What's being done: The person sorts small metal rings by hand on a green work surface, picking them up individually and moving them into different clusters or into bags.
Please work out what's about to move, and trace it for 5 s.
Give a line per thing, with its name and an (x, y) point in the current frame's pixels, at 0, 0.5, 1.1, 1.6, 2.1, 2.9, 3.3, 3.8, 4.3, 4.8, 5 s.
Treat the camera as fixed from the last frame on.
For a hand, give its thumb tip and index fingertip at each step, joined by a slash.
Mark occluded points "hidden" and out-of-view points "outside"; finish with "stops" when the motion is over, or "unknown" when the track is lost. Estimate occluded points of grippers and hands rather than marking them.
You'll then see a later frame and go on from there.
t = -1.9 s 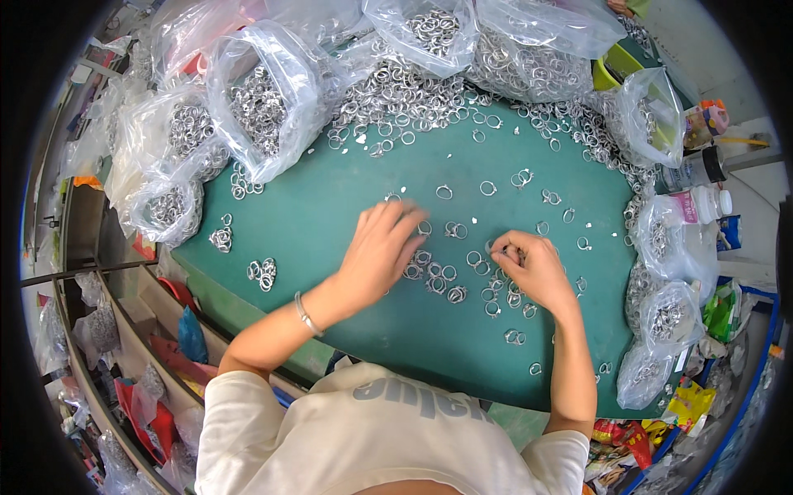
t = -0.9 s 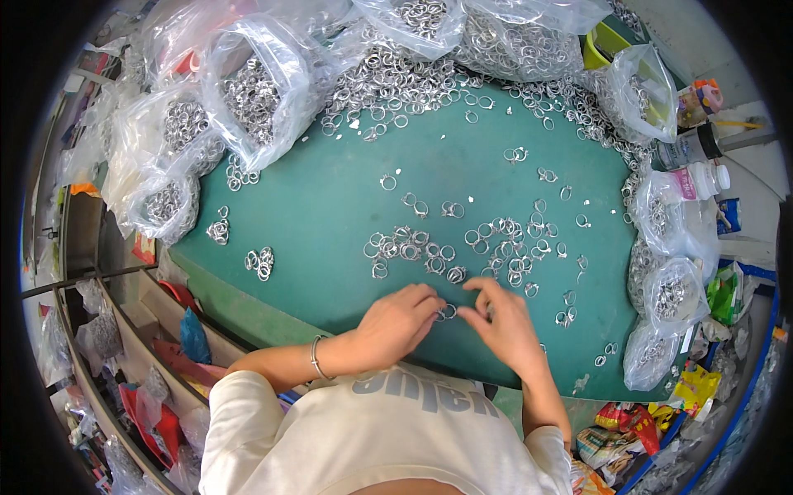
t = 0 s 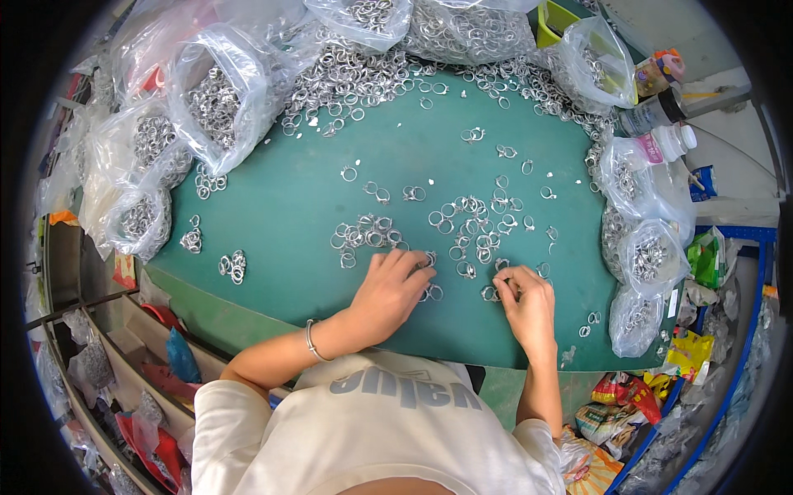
few silver rings: (512, 286) (523, 291) (536, 309) (527, 318) (508, 309) (640, 352) hidden hidden hidden hidden hidden
silver ring with ornament: (489, 293) (489, 293) (491, 293) (483, 302) (483, 294) (466, 279) (490, 289) hidden hidden hidden hidden
left hand: (422, 287)/(433, 272) (427, 294)/(446, 274) (467, 302)/(482, 286) (484, 296)/(488, 294) (489, 290)/(494, 290) (470, 273)/(474, 270) (489, 283)/(491, 279) (486, 274)/(494, 271) (485, 275)/(491, 270) (336, 250)/(335, 243) (185, 233)/(181, 236)
right hand: (493, 283)/(498, 277) (509, 283)/(518, 283) (516, 297)/(523, 301) (506, 307)/(507, 310) (512, 299)/(501, 300) (638, 326)/(640, 325) (517, 302)/(521, 292) (532, 284)/(525, 295) (529, 276)/(521, 282) (463, 282)/(460, 272) (452, 285)/(446, 278)

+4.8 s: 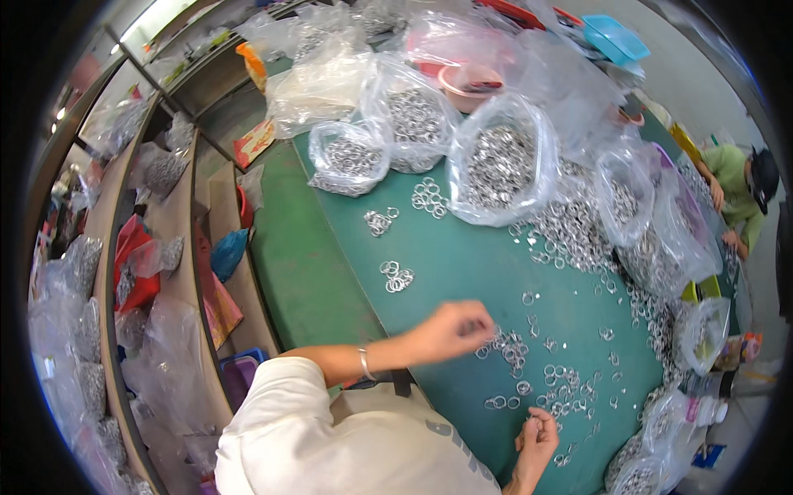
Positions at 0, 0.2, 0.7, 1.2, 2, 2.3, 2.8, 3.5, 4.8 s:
small bunch of silver rings: (396, 276) (396, 276) (396, 276) (411, 282) (340, 149) hidden hidden hidden hidden
handful of silver rings: hidden hidden hidden hidden hidden hidden hidden (490, 352) (522, 347)
left hand: (485, 338)/(487, 332) (389, 215)/(385, 213) (383, 228)/(382, 219) (421, 296)/(422, 273) (358, 137)/(359, 152) (366, 150)/(364, 147) (491, 416)/(515, 411) (491, 363)/(505, 353) (520, 352)/(526, 345)
right hand: (526, 418)/(529, 411) (518, 415)/(516, 408) (509, 417)/(510, 405) (509, 415)/(506, 406) (510, 418)/(508, 408) (523, 427)/(525, 406) (519, 426)/(516, 391) (521, 372)/(531, 365) (536, 375)/(545, 367)

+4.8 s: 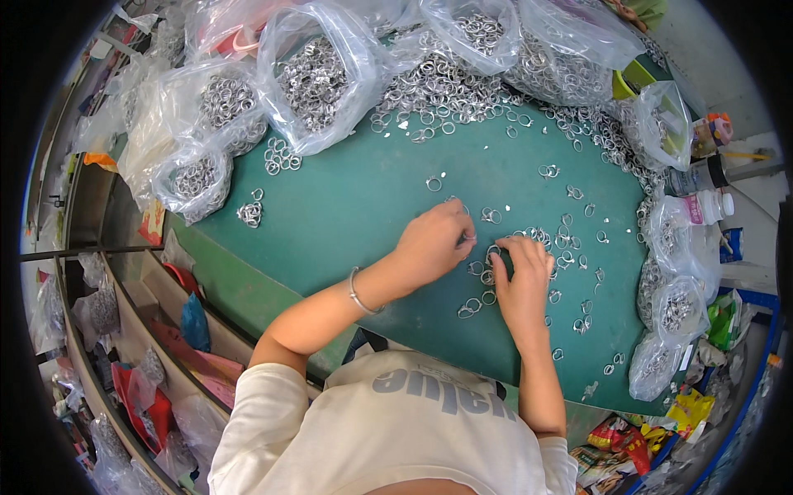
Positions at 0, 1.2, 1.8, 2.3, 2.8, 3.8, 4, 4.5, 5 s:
handful of silver rings: (462, 238) (417, 264) (390, 257) (394, 242) (383, 238) (360, 229) (381, 239) (411, 210) (412, 237)
silver ring: hidden hidden (415, 261) (415, 261) (411, 258) (381, 225) (400, 233) (439, 198) hidden
left hand: (464, 243)/(465, 233) (433, 262)/(438, 245) (388, 235)/(399, 248) (405, 242)/(405, 226) (408, 272)/(410, 248) (390, 234)/(384, 216) (409, 247)/(405, 226) (438, 214)/(442, 188) (598, 40)/(602, 17)
right hand: (496, 258)/(501, 244) (481, 258)/(490, 235) (462, 238)/(467, 216) (475, 247)/(476, 232) (439, 258)/(437, 236) (444, 261)/(443, 249) (440, 268)/(440, 252) (442, 270)/(444, 265) (450, 291)/(451, 284)

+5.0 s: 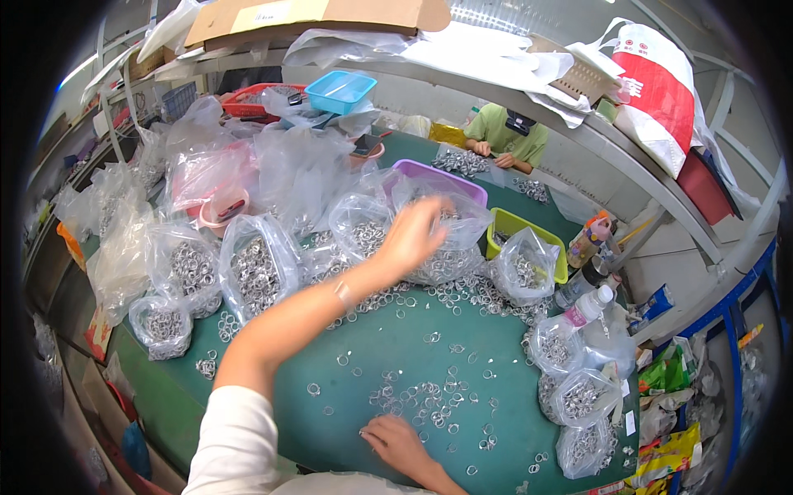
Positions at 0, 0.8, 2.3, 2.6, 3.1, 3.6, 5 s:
handful of silver rings: (328, 396) (333, 425) (358, 433) (355, 437) (365, 447) (375, 456) hidden
silver ring: hidden (471, 467) (471, 467) (471, 467) (468, 464) (469, 442) hidden
silver ring with ornament: hidden (376, 429) (612, 451) (577, 464) hidden hidden hidden
left hand: (447, 229)/(450, 207) (354, 430)/(357, 417) (354, 417)/(372, 416) (360, 424)/(369, 415) (386, 444)/(395, 445) (394, 457)/(406, 452) (378, 420)/(383, 413)
right hand: (365, 435)/(365, 430) (383, 429)/(373, 424) (607, 450)/(611, 447) (572, 456)/(578, 452) (458, 471)/(468, 461) (458, 450)/(461, 438) (411, 430)/(420, 408)

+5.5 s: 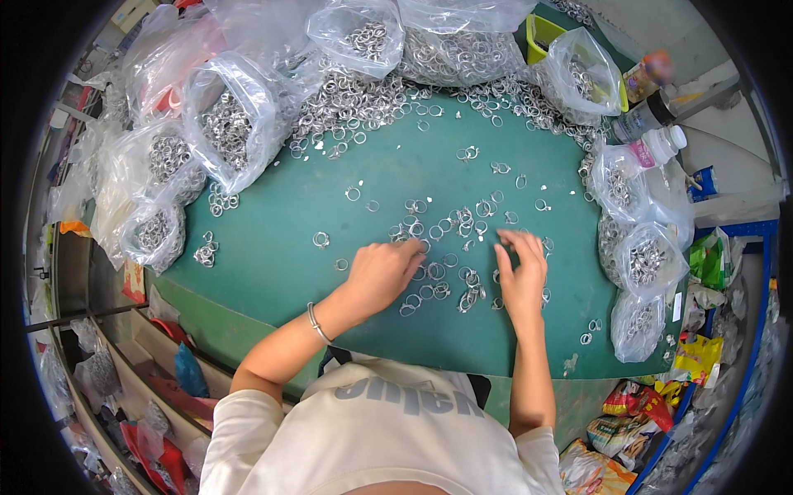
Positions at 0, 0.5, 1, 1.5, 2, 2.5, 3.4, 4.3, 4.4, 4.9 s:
handful of silver rings: hidden hidden (433, 248) (426, 267) hidden hidden hidden hidden hidden hidden
silver ring: hidden (489, 233) (598, 247) hidden hidden hidden hidden hidden hidden hidden
silver ring: hidden hidden hidden (458, 245) (591, 68) hidden hidden hidden hidden hidden
left hand: (418, 259)/(417, 254) (461, 257)/(461, 244) (455, 248)/(451, 248) (446, 243)/(453, 250) (415, 238)/(427, 233) (418, 238)/(430, 236) (469, 176)/(470, 153) (472, 219)/(475, 212) (470, 230)/(474, 221) (487, 262)/(487, 253)
right hand: (498, 249)/(500, 236) (491, 241)/(493, 227) (595, 251)/(602, 240) (522, 238)/(521, 220) (565, 42)/(569, 46) (543, 115)/(538, 103) (514, 197)/(518, 181) (521, 252)/(522, 234) (501, 266)/(503, 245) (550, 272)/(554, 259)

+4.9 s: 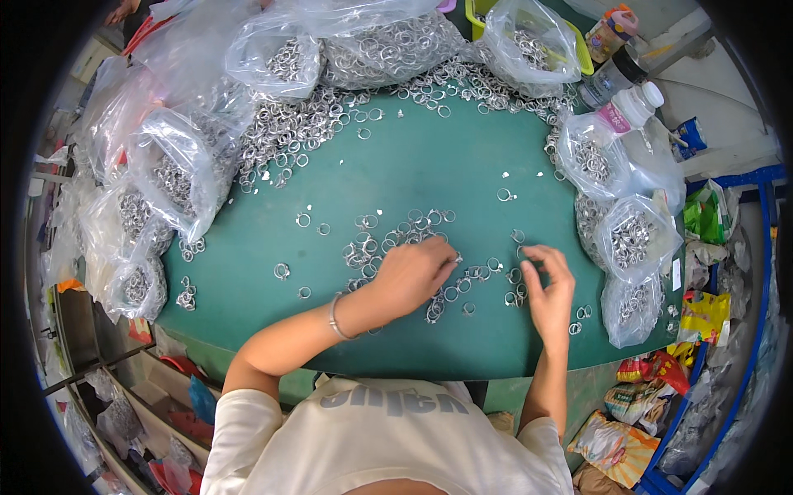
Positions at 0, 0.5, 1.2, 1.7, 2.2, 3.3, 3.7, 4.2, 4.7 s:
handful of silver rings: hidden (396, 293) (400, 301) (375, 291) (325, 304) hidden hidden hidden hidden
silver ring: (281, 271) (281, 271) (281, 271) (281, 271) (281, 271) (258, 288) (250, 298) (252, 297) (256, 284)
wide silver ring: hidden (465, 284) (465, 301) (585, 32) hidden hidden hidden hidden hidden
silver ring: hidden hidden hidden hidden hidden (297, 262) (278, 279) (279, 307) (297, 255)
left hand: (453, 265)/(452, 255) (421, 293)/(423, 294) (425, 307)/(425, 302) (402, 293)/(401, 290) (346, 297)/(346, 293) (266, 297)/(260, 291) (260, 305)/(254, 300) (262, 304)/(257, 300) (264, 291)/(259, 287)
right hand: (524, 265)/(526, 251) (470, 289)/(467, 275) (470, 306)/(465, 295) (586, 37)/(587, 20) (400, 287)/(385, 250) (306, 275)/(295, 255) (292, 270)/(283, 263) (294, 312)/(287, 306) (305, 262)/(301, 252)

